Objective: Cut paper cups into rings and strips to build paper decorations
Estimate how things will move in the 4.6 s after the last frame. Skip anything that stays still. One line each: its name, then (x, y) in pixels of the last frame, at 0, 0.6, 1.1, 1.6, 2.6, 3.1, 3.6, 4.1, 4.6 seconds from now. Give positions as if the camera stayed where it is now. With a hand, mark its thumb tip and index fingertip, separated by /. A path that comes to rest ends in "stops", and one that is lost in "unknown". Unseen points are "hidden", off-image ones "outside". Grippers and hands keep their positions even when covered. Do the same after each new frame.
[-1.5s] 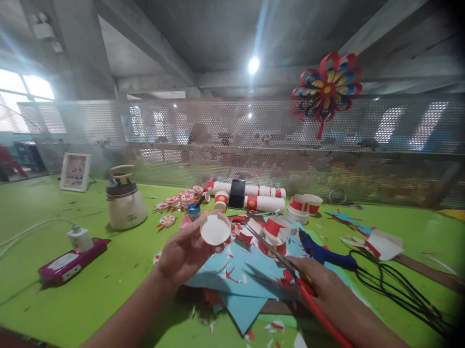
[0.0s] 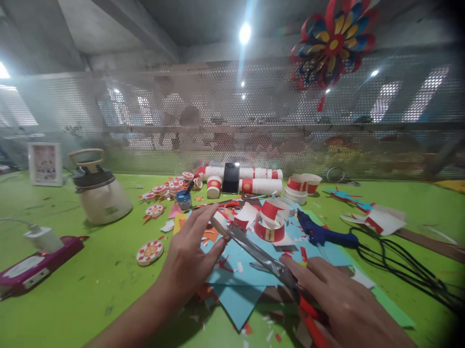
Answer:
red-handled scissors: (283, 275) (286, 271) (282, 271) (282, 272) (306, 269) (292, 266) (282, 268) (282, 271) (278, 271)
white paper cup base disc: (220, 225) (219, 224) (217, 222) (216, 222) (218, 225) (209, 217) (207, 212) (209, 228) (210, 245)
left hand: (219, 233)/(219, 206) (223, 237)/(220, 209) (223, 237)/(222, 209) (224, 237)/(220, 208) (225, 237)/(219, 207) (219, 225)/(213, 207) (209, 220)/(206, 200) (202, 230)/(213, 206) (200, 236)/(225, 216)
right hand: (313, 301)/(283, 263) (314, 299)/(281, 259) (299, 294)/(278, 262) (302, 295)/(278, 263) (306, 273)/(288, 248) (299, 277)/(279, 256) (287, 288)/(276, 259) (289, 290)/(276, 261) (290, 284)/(277, 259)

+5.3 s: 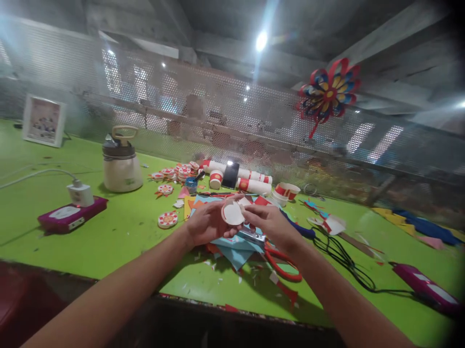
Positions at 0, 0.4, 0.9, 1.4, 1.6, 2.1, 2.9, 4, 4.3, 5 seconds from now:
white paper cup base disc: (232, 214) (242, 218) (185, 207) (164, 205) stops
left hand: (230, 202)/(246, 197) (236, 202)/(249, 213) (186, 198)/(187, 198) (165, 199)/(163, 197) (165, 199)/(162, 196) (164, 187)/(162, 194) (233, 228)/(230, 233) (220, 205)/(219, 209) (223, 208)/(220, 212) (219, 203)/(217, 208)
right hand: (243, 214)/(237, 219) (251, 217)/(249, 222) (248, 222)/(245, 229) (253, 232)/(251, 237) (255, 230)/(253, 235) (264, 223)/(263, 232) (265, 228)/(264, 234) (276, 210)/(273, 214) (277, 208)/(277, 213) (266, 218)/(264, 222)

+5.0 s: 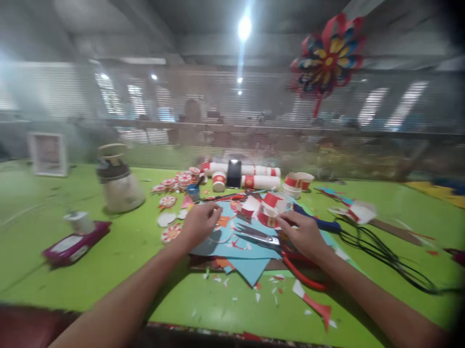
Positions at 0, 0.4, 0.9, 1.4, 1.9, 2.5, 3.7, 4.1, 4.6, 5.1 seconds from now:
red and white paper cup strip: (270, 211) (270, 211) (270, 211) (269, 203) (241, 202) (239, 210) (241, 217) (238, 214) (240, 227) (240, 226)
left hand: (219, 210)/(219, 216) (222, 215)/(223, 219) (222, 216)/(224, 220) (225, 219)/(225, 226) (222, 209)/(224, 208) (227, 215)/(230, 216) (216, 197)/(218, 207) (221, 202)/(220, 202) (227, 208)/(222, 208) (229, 207)/(226, 211)
right hand: (275, 218)/(273, 223) (274, 220)/(274, 226) (276, 215)/(276, 221) (254, 214)/(255, 210) (247, 202)/(244, 203) (257, 207)/(256, 210) (257, 214)/(260, 223) (251, 215)/(252, 228) (246, 223)/(250, 236) (246, 221)/(251, 236)

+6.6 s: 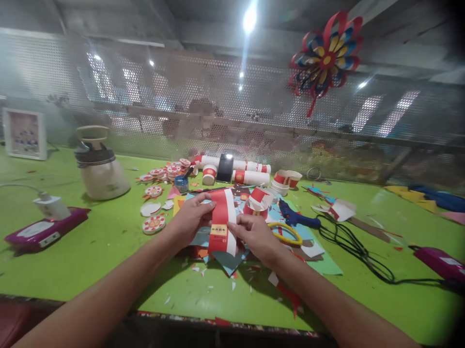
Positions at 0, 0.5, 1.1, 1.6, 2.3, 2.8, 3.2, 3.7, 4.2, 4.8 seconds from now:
red and white paper cup strip: (222, 221) (221, 222) (219, 226) (220, 226) (221, 237) (215, 238) (216, 237) (219, 237) (218, 237) (211, 256)
left hand: (223, 205)/(217, 202) (225, 212)/(219, 200) (226, 213)/(221, 202) (227, 222)/(224, 200) (230, 231)/(231, 211) (229, 215)/(229, 213) (229, 216)/(229, 214) (235, 221)/(238, 217) (234, 220)/(237, 222) (230, 244)/(239, 243)
right hand: (226, 224)/(236, 236) (224, 224)/(234, 237) (221, 228)/(222, 238) (223, 225)/(233, 239) (235, 213)/(239, 223) (230, 217)/(236, 228) (235, 212)/(238, 221) (238, 210)/(242, 219) (241, 206)/(242, 218) (238, 232)/(241, 235)

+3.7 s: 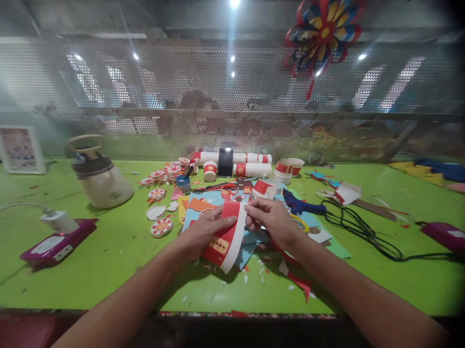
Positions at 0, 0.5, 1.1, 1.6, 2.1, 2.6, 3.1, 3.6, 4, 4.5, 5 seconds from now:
red-handled scissors: (298, 225) (298, 225) (298, 225) (298, 225) (298, 225) (298, 225) (298, 225) (267, 227) (269, 225) (258, 219) (252, 220)
red and white paper cup strip: (227, 235) (226, 235) (221, 254) (223, 213) (236, 191) (231, 199) (230, 203) (202, 183) (199, 186) (199, 180) (209, 185)
left hand: (241, 218)/(243, 213) (240, 217)/(243, 218) (239, 242)/(247, 238) (195, 184)/(214, 202) (223, 195)/(228, 188) (236, 205)/(242, 207) (236, 213)/(236, 208) (207, 191)/(204, 186) (203, 192)/(200, 187) (204, 190)/(200, 188) (211, 193)/(209, 189)
right hand: (243, 207)/(248, 215) (246, 202)/(248, 213) (245, 229)/(249, 231) (251, 204)/(254, 210) (256, 191)/(256, 197) (245, 204)/(250, 212) (242, 207)/(244, 216) (297, 246)/(271, 230) (279, 238)/(268, 218) (257, 233)/(259, 230) (248, 230)/(254, 238)

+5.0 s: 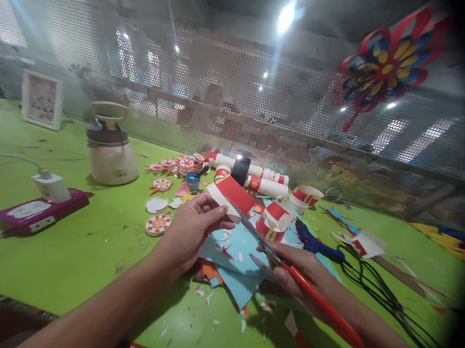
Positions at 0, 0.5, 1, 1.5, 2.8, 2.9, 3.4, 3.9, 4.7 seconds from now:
red and white paper cup strip: (232, 197) (235, 200) (235, 203) (236, 204) (235, 203) (235, 204) (236, 204) (236, 204) (239, 209)
left hand: (233, 208)/(230, 202) (237, 213)/(232, 209) (237, 214)/(233, 210) (236, 216)/(233, 213) (234, 212)/(233, 211) (234, 212)/(232, 212) (234, 214)/(231, 214) (237, 213)/(234, 211) (239, 222)/(238, 216)
right hand: (269, 270)/(270, 279) (277, 286)/(258, 261) (280, 289)/(255, 263) (280, 293)/(258, 267) (284, 293)/(257, 266) (283, 293)/(258, 266) (282, 291)/(257, 264) (283, 291)/(259, 270) (282, 295)/(260, 283)

